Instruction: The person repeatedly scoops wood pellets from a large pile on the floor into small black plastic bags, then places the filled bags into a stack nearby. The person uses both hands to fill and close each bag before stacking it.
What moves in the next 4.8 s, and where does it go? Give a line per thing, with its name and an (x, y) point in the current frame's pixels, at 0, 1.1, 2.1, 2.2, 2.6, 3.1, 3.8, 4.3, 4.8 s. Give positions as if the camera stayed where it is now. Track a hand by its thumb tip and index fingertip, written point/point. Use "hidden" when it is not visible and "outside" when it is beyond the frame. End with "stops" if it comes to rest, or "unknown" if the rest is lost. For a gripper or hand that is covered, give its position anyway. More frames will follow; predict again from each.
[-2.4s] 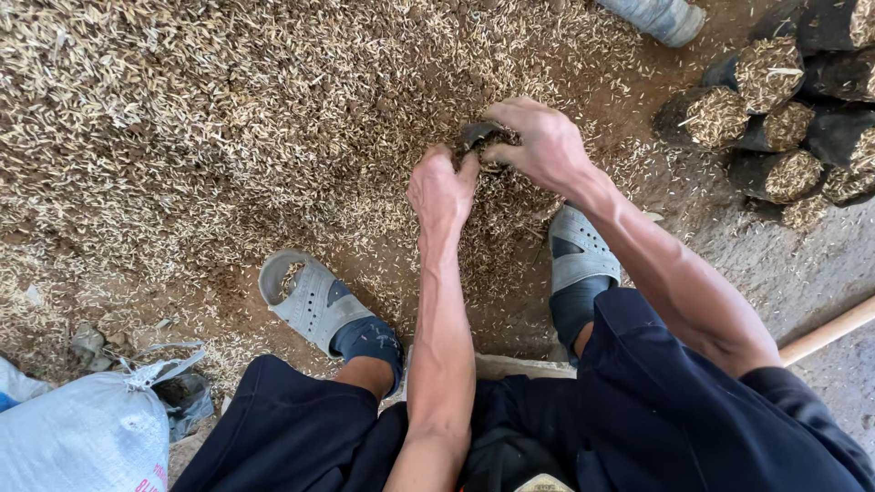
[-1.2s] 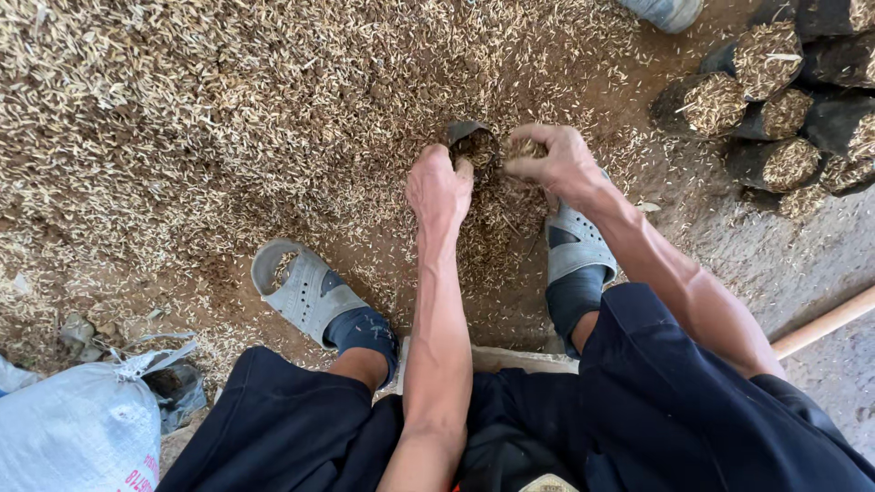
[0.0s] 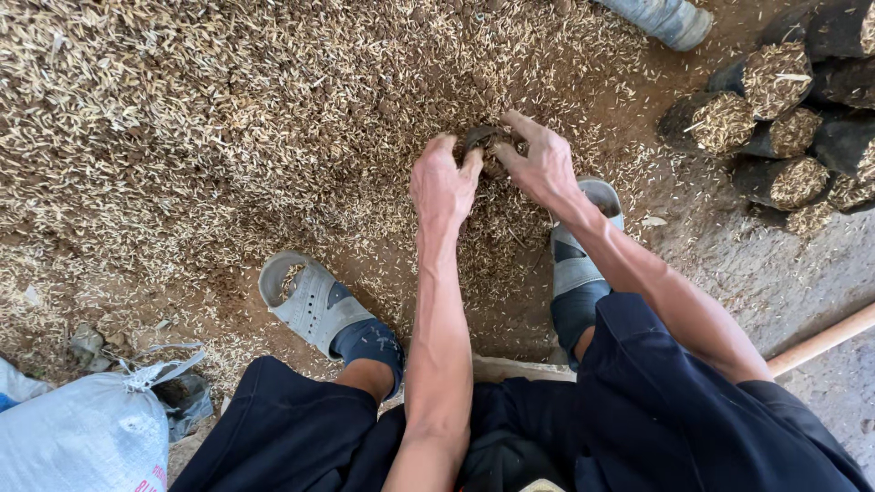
small black plastic bag: (480, 145) (495, 136) (498, 141) (498, 142) (498, 145) (451, 135) (487, 147) (479, 144) (385, 112)
left hand: (466, 154)/(462, 153) (477, 143)/(482, 136) (481, 142)/(487, 153) (482, 139)/(489, 145) (471, 152)/(474, 154) (425, 149)/(427, 149) (460, 152)/(465, 143) (456, 148)/(460, 149) (367, 135)/(378, 134)
right hand: (498, 140)/(495, 124) (496, 137)/(490, 117) (507, 123)/(504, 129) (503, 107)/(501, 121) (488, 148)/(483, 121) (501, 219)/(482, 180) (525, 155)/(512, 140) (489, 144)/(494, 105) (478, 133)/(467, 110)

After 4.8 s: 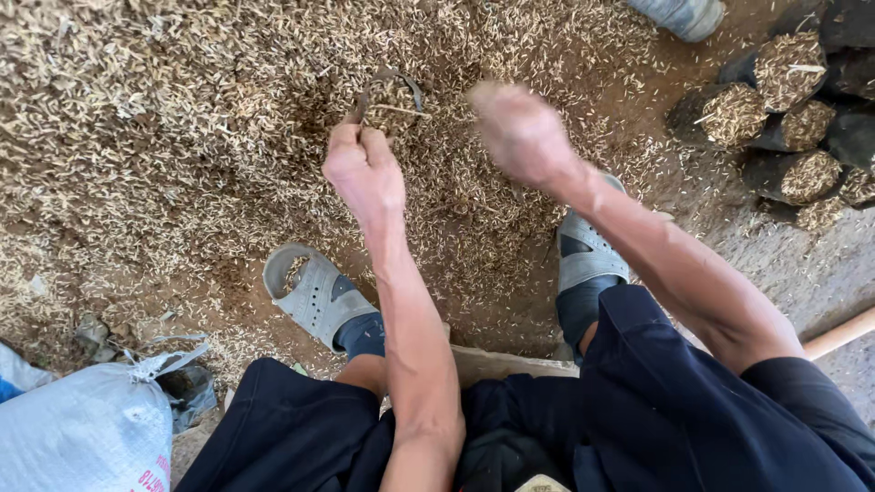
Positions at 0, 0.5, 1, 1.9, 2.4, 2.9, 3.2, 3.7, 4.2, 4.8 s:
small black plastic bag: (391, 104) (490, 154) (512, 153) (505, 141) (499, 141) (495, 139) (500, 140) (508, 131) (505, 134) (501, 128)
left hand: (373, 127)/(383, 126) (465, 152)/(466, 153) (496, 165)/(512, 137) (478, 146)/(484, 137) (480, 143)/(483, 134) (477, 135)/(478, 133) (473, 151)/(477, 159) (480, 133)/(484, 140) (486, 142)/(478, 119) (490, 132)/(482, 117)
right hand: (484, 126)/(473, 103) (517, 211)/(499, 196) (564, 152)/(551, 140) (523, 147)/(519, 118) (523, 139)/(516, 122) (502, 139)/(494, 117) (503, 163)/(498, 114) (507, 143)/(507, 112) (512, 128)/(516, 96) (506, 109)/(507, 102)

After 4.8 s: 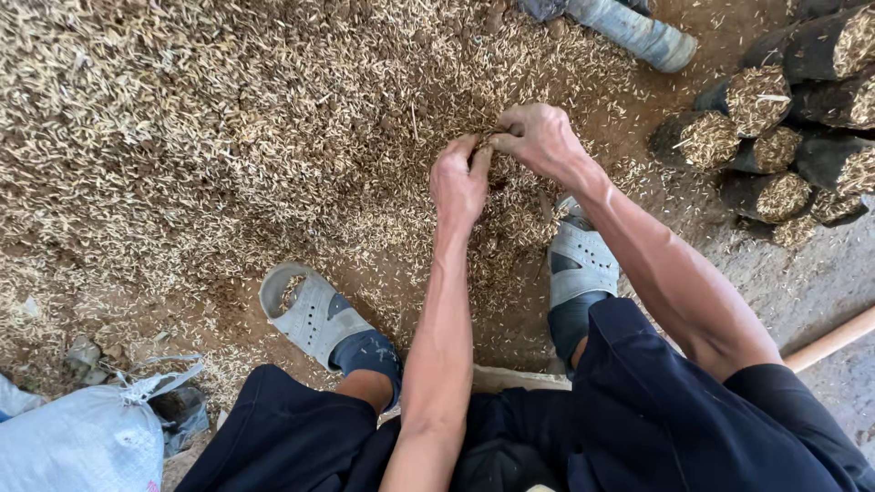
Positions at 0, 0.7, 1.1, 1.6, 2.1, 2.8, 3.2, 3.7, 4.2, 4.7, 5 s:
small black plastic bag: (492, 150) (473, 194) (475, 144) (478, 145) (489, 152) (501, 141) (494, 147) (560, 163) (703, 234) (722, 190) (716, 182)
left hand: (482, 153)/(473, 140) (487, 192)/(464, 154) (469, 146)/(444, 123) (454, 158)/(453, 127) (480, 162)/(474, 150) (491, 136)/(486, 131) (468, 149)/(466, 149) (437, 142)/(441, 145) (493, 148)/(492, 138) (487, 152)/(483, 143) (491, 164)/(482, 141)
right hand: (497, 132)/(498, 126) (523, 226)/(497, 206) (520, 206)/(508, 188) (522, 156)/(510, 130) (500, 153)/(501, 122) (507, 139)/(512, 120) (488, 160)/(509, 104) (527, 169)/(544, 119) (651, 230)/(713, 208) (664, 193)/(717, 183) (675, 190)/(681, 181)

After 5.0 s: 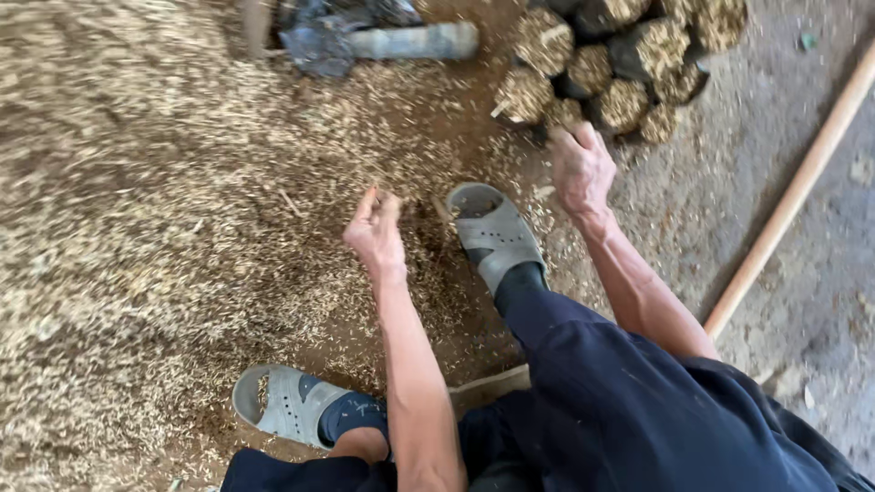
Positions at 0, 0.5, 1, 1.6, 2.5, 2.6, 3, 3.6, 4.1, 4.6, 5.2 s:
small black plastic bag: (319, 48) (319, 48) (325, 62) (400, 175) (386, 154) (390, 156) (394, 161) (390, 180) (413, 209) (433, 233) (378, 195)
left hand: (389, 200)/(375, 185) (378, 183)/(361, 173) (331, 207)/(322, 194) (404, 185)/(407, 175) (409, 177)/(391, 160) (409, 179)/(393, 163) (407, 179)/(407, 167) (407, 191)/(368, 178) (411, 205)/(405, 198) (426, 238)/(430, 230) (376, 209)/(359, 191)
right hand: (552, 141)/(552, 131) outside (339, 54)/(322, 51) (393, 154)/(375, 146) (410, 171)/(397, 166) (418, 177)/(403, 168) (417, 184)/(408, 173) (410, 158)/(401, 156) (240, 289)/(208, 299) (325, 212)/(308, 226) (365, 152)/(365, 154)

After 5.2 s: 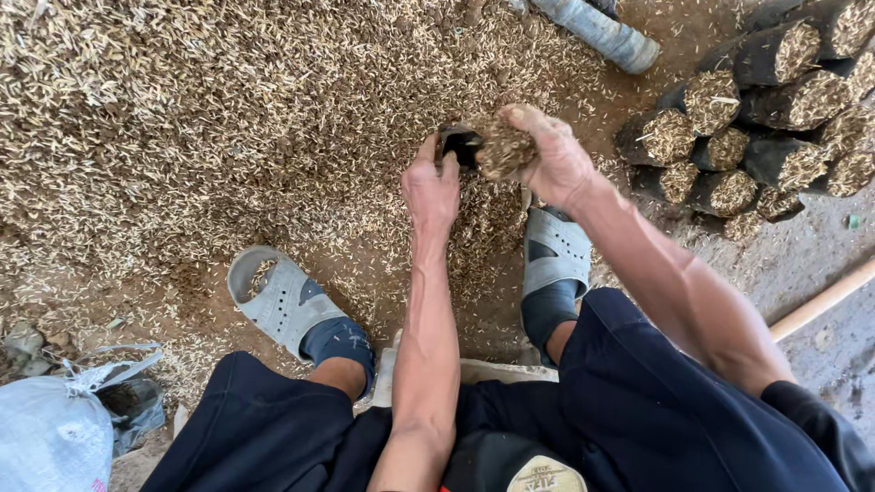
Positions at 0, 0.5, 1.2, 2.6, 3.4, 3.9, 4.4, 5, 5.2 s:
small black plastic bag: (459, 146) (456, 147) (466, 149) (456, 149) (462, 153) (386, 180) (450, 158) (453, 140) (454, 150)
left hand: (448, 158)/(440, 132) (440, 172)/(434, 141) (450, 154)/(441, 155) (446, 161)/(442, 164) (446, 159)/(443, 152) (360, 187)/(363, 172) (435, 149)/(429, 144) (435, 138)/(433, 144) (428, 143)/(439, 144)
right hand: (505, 104)/(494, 105) (469, 152)/(470, 109) (480, 183)/(468, 112) (493, 143)/(480, 127) (461, 125)/(447, 119) (393, 107)/(391, 57) (476, 209)/(465, 166) (496, 109)/(491, 109) (480, 131)/(472, 128)

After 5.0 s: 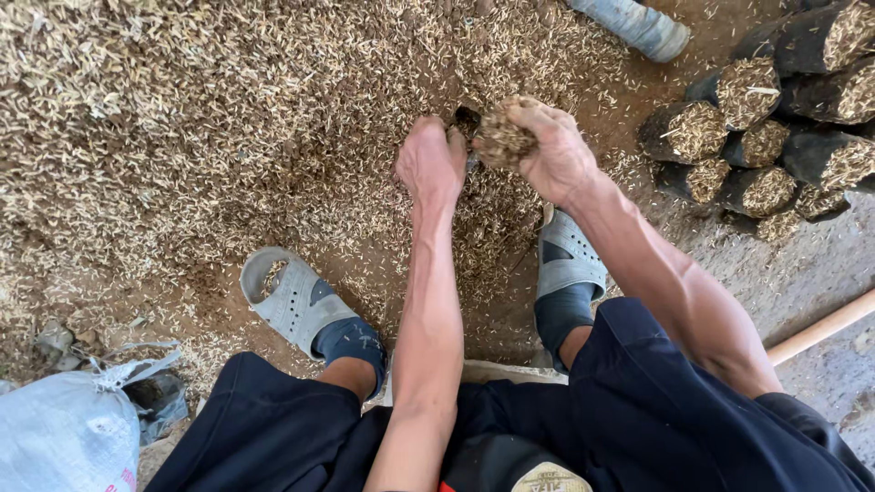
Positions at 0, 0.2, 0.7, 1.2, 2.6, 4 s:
small black plastic bag: (466, 134) (467, 145) (480, 135) (485, 132) (479, 143) (488, 136)
left hand: (447, 133)/(445, 138) (440, 138)/(451, 139) (464, 145)/(455, 122) (458, 142)/(456, 128) (467, 163)/(454, 163) (468, 133)/(467, 121)
right hand: (509, 105)/(504, 104) (493, 126)/(485, 124) (500, 139)/(498, 125) (490, 115)/(481, 109) (522, 164)/(512, 154) (493, 127)/(487, 115)

